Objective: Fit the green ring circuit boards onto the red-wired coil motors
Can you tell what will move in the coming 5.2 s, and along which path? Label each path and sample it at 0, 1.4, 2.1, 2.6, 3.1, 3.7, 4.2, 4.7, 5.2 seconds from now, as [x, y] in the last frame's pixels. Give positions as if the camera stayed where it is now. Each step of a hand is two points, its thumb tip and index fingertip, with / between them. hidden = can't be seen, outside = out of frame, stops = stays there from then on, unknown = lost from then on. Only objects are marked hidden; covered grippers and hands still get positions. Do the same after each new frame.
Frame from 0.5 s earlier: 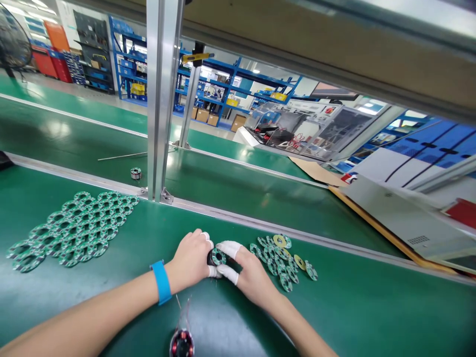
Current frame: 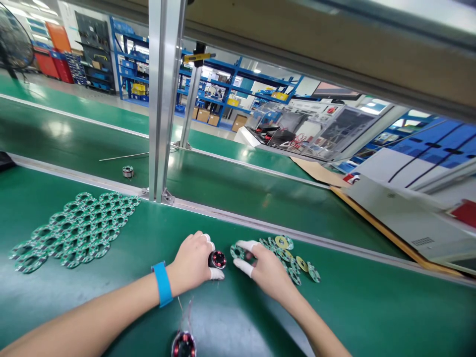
red-wired coil motor: [216, 260] [219, 266] [217, 264] [216, 264] [216, 264] [218, 266] [220, 268] [226, 271] [224, 273]
green ring circuit board: [238, 252] [240, 257] [241, 254] [221, 262] [221, 261] [241, 249] [234, 258] [238, 256] [242, 253]
left hand: [223, 280]/[211, 258] [216, 248]/[216, 256] [220, 284]/[213, 263] [224, 276]/[210, 266] [221, 278]/[209, 265] [220, 285]/[214, 265] [217, 262]/[215, 264] [219, 264]/[218, 270] [219, 268]/[216, 272]
right hand: [238, 259]/[234, 244] [234, 256]/[231, 253] [241, 262]/[237, 251] [224, 271]/[217, 254] [224, 269]/[217, 253] [240, 257]/[237, 245] [222, 258]/[222, 262] [224, 259]/[225, 265] [226, 264]/[227, 269]

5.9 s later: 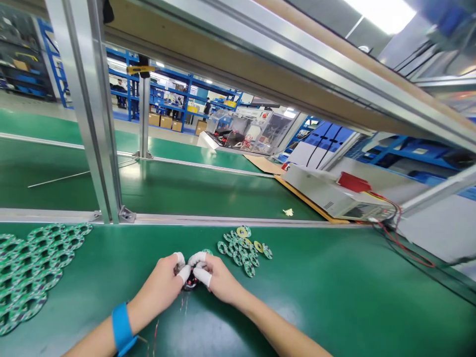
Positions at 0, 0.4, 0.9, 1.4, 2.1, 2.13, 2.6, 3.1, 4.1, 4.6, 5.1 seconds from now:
green ring circuit board: [207, 253] [207, 253] [206, 255] [189, 271] [189, 271] [189, 270] [190, 270] [189, 270] [190, 272] [194, 275] [194, 271]
left hand: [184, 268]/[183, 276] [185, 265]/[182, 276] [191, 290]/[185, 272] [194, 288]/[181, 275] [190, 290]/[180, 275] [190, 290]/[180, 275] [189, 291]/[179, 276] [189, 291]/[179, 277] [194, 295]/[183, 275] [182, 279]/[189, 280] [187, 286]/[185, 294]
right hand: [193, 271]/[190, 272] [198, 263]/[191, 264] [208, 266]/[207, 250] [192, 280]/[187, 265] [191, 278]/[185, 266] [191, 279]/[184, 267] [191, 278]/[188, 275] [189, 279]/[185, 273] [198, 283]/[188, 259] [193, 284]/[187, 265] [196, 280]/[188, 264]

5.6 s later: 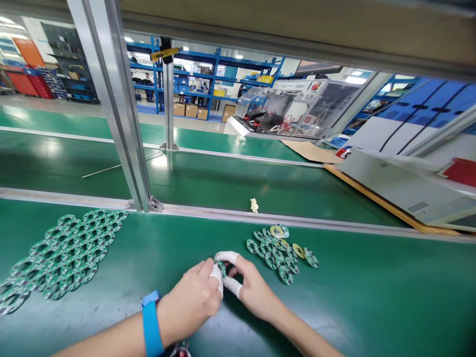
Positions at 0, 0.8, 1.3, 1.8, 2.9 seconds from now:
red-wired coil motor: [222, 272] [210, 271] [213, 271] [222, 272] [212, 272]
left hand: [215, 288]/[216, 290] [220, 280]/[210, 276] [216, 281]/[213, 275] [207, 277]/[211, 288] [220, 294]/[223, 264]
right hand: [227, 279]/[214, 263] [219, 275]/[212, 262] [218, 277]/[215, 265] [224, 283]/[216, 261] [226, 260]/[225, 264]

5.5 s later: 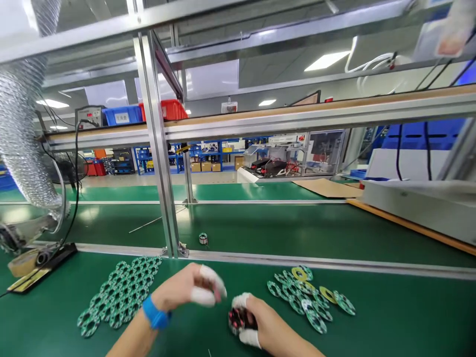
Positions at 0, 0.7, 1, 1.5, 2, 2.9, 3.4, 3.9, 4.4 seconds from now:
red-wired coil motor: [240, 319] [225, 308] [224, 307] [227, 311] [227, 311] [225, 311] [224, 310] [222, 307] [220, 304]
green ring circuit board: [274, 289] [274, 289] [274, 289] [273, 292] [232, 294] [225, 303] [224, 302] [221, 297] [219, 294]
right hand: [245, 339]/[233, 315] [238, 312]/[231, 318] [236, 355]/outside [277, 290]/[268, 288] [235, 304]/[231, 287] [233, 319]/[226, 304] [236, 315]/[229, 303] [228, 312]/[226, 309] [230, 313]/[226, 309]

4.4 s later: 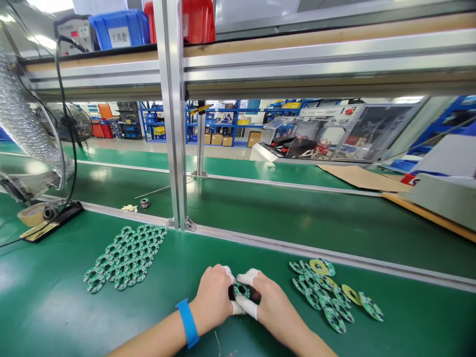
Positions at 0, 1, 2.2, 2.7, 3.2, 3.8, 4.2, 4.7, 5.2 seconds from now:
red-wired coil motor: [236, 293] [247, 295] [239, 297] [224, 216] [137, 208] stops
green ring circuit board: [241, 291] hidden [242, 296] [225, 213] [136, 204] stops
left hand: [243, 304]/[232, 292] [238, 299]/[246, 295] [256, 307]/[243, 295] [231, 222]/[228, 221] [216, 262]/[225, 255] [239, 300]/[249, 278] [237, 298]/[245, 277] [233, 287]/[246, 281] [231, 285]/[241, 271]
right hand: [240, 293]/[235, 287] [257, 282]/[250, 276] [250, 284]/[251, 296] unknown

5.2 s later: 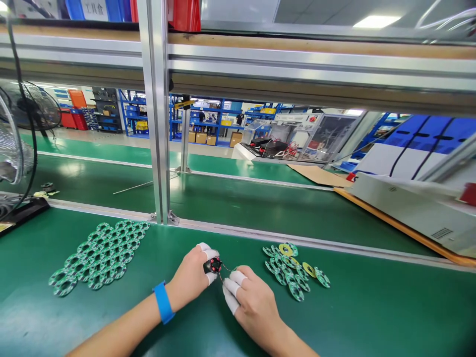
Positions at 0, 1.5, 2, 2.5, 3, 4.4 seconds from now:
red-wired coil motor: [213, 266] hidden hidden [218, 281] [218, 281] [216, 277]
green ring circuit board: hidden hidden hidden [217, 248] [228, 258] [220, 274]

